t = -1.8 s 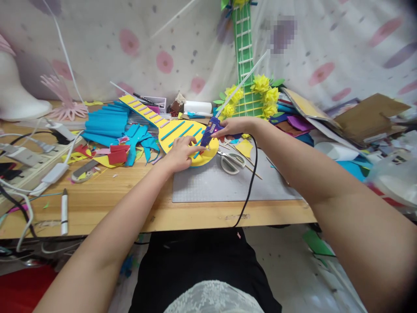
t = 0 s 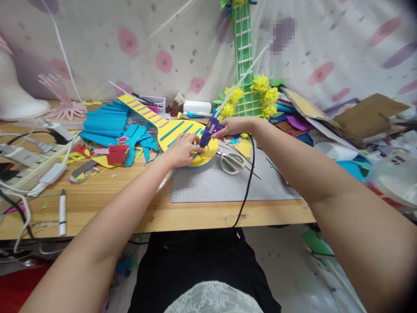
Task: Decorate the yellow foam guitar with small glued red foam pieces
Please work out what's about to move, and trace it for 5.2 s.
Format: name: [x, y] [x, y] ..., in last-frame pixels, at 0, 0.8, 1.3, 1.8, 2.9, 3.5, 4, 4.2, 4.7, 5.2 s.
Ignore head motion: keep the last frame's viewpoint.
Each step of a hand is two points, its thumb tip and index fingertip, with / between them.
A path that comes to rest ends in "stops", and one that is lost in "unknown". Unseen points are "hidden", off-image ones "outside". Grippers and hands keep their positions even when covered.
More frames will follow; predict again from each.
blue hot glue gun: [210, 130] [210, 129] [220, 128] hidden [263, 150] stops
left hand: [193, 153]/[204, 153] [192, 153]/[203, 153] [190, 152]/[202, 152] [188, 152]/[201, 151] [164, 142]/[168, 132] [164, 146]/[158, 138] stops
right hand: [210, 139]/[220, 138] [211, 139]/[220, 138] [218, 134]/[225, 140] unknown

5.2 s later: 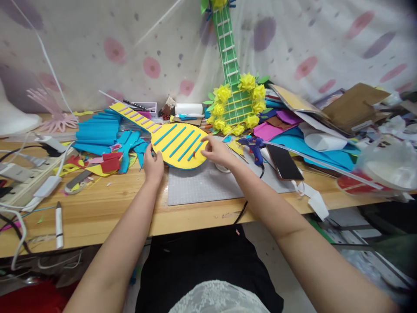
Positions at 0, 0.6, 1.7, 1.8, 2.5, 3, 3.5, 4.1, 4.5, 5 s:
yellow foam guitar: [168, 140] [159, 134] [139, 135] [140, 135] [142, 139] [144, 144] stops
small red foam strip: hidden hidden hidden hidden [204, 152] [204, 152] [203, 151] [187, 137] [178, 143] [179, 145]
left hand: [157, 153]/[150, 142] [147, 148]/[139, 140] [135, 150]/[125, 142] [136, 151]/[126, 142] [134, 158]/[120, 149] [130, 159]/[121, 151] [135, 160]/[129, 148] [134, 157]/[128, 146] [122, 156]/[117, 147] [121, 157]/[117, 148]
right hand: [203, 152]/[200, 143] [204, 144]/[204, 137] [183, 157]/[180, 159] [187, 157]/[183, 158] [217, 153]/[208, 144] [208, 152]/[205, 152] [204, 151]/[205, 153] [187, 138]/[183, 136] [180, 144]/[177, 142] [180, 147]/[179, 145]

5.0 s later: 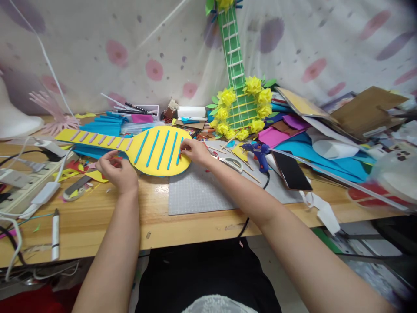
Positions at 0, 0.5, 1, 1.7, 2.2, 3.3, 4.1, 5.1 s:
blue hot glue gun: [259, 152] [259, 152] [259, 152] [259, 152] [260, 150] [257, 142] [244, 145] [244, 144]
small red foam strip: [181, 150] [183, 150] [182, 151] [183, 143] [182, 146] [213, 149] stops
left hand: [122, 163]/[118, 154] [121, 164]/[112, 154] [158, 144]/[159, 141] [182, 145]/[183, 145] [181, 142]/[180, 147] [211, 148]/[213, 149] [207, 149]/[211, 150] [207, 149]/[212, 151]
right hand: [182, 152]/[181, 150] [184, 154]/[183, 147] [184, 154]/[184, 146] [192, 146]/[195, 139] [246, 164]/[250, 167] [253, 143]/[251, 154] [237, 150]/[244, 159] [236, 149]/[246, 159]

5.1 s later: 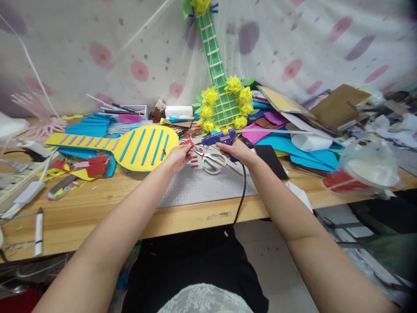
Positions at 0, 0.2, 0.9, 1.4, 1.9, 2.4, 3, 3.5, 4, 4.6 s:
blue hot glue gun: [223, 139] [223, 139] [229, 137] [241, 147] stops
small red foam strip: [194, 146] [194, 146] [193, 145] [180, 131] [171, 139] [167, 137] [168, 144] [165, 148] stops
left hand: [190, 145]/[194, 146] [191, 145]/[194, 146] [190, 142]/[193, 149] [179, 131]/[178, 134] [172, 139]/[168, 139] [169, 142]/[166, 143] [97, 135]/[94, 130] [111, 154]/[108, 148] stops
right hand: [215, 144]/[225, 153] [215, 144]/[225, 153] [222, 142]/[227, 150] [233, 150]/[237, 150] [213, 158]/[218, 155] [168, 144]/[168, 136] [169, 146]/[169, 144] [169, 148]/[166, 147] stops

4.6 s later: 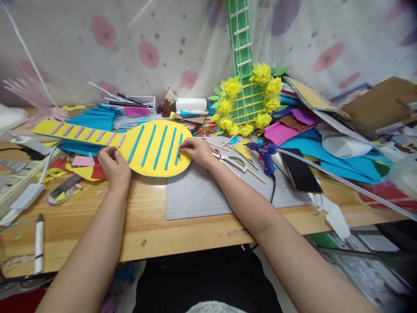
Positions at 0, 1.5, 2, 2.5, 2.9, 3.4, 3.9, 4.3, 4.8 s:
small red foam strip: [210, 159] [210, 159] [210, 159] [210, 159] [214, 147] [213, 159] [207, 163] [212, 165] [212, 164]
left hand: [117, 154]/[115, 149] [116, 155]/[112, 148] [113, 158]/[107, 151] [108, 160]/[100, 151] [117, 159]/[111, 148] [212, 164]/[211, 153] [209, 160]/[208, 161] [207, 163]/[209, 164] [214, 166]/[210, 164]
right hand: [182, 149]/[180, 148] [192, 148]/[188, 139] [206, 135]/[205, 128] [214, 157]/[208, 157] [215, 151]/[214, 146] [216, 161]/[216, 157] [209, 163]/[212, 161] [216, 162]/[218, 160] [228, 161]/[229, 162]

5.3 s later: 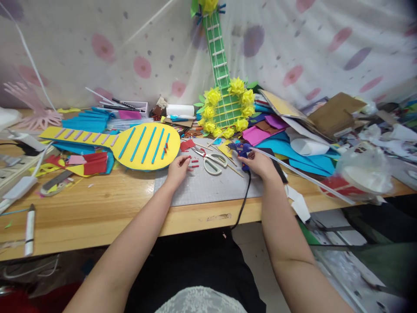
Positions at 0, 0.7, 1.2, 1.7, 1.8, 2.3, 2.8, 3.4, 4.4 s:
blue hot glue gun: [243, 151] [241, 144] [217, 153] stops
right hand: [239, 158]/[246, 159] [235, 147]/[234, 149] [212, 157]/[215, 165] [212, 157]/[216, 166] stops

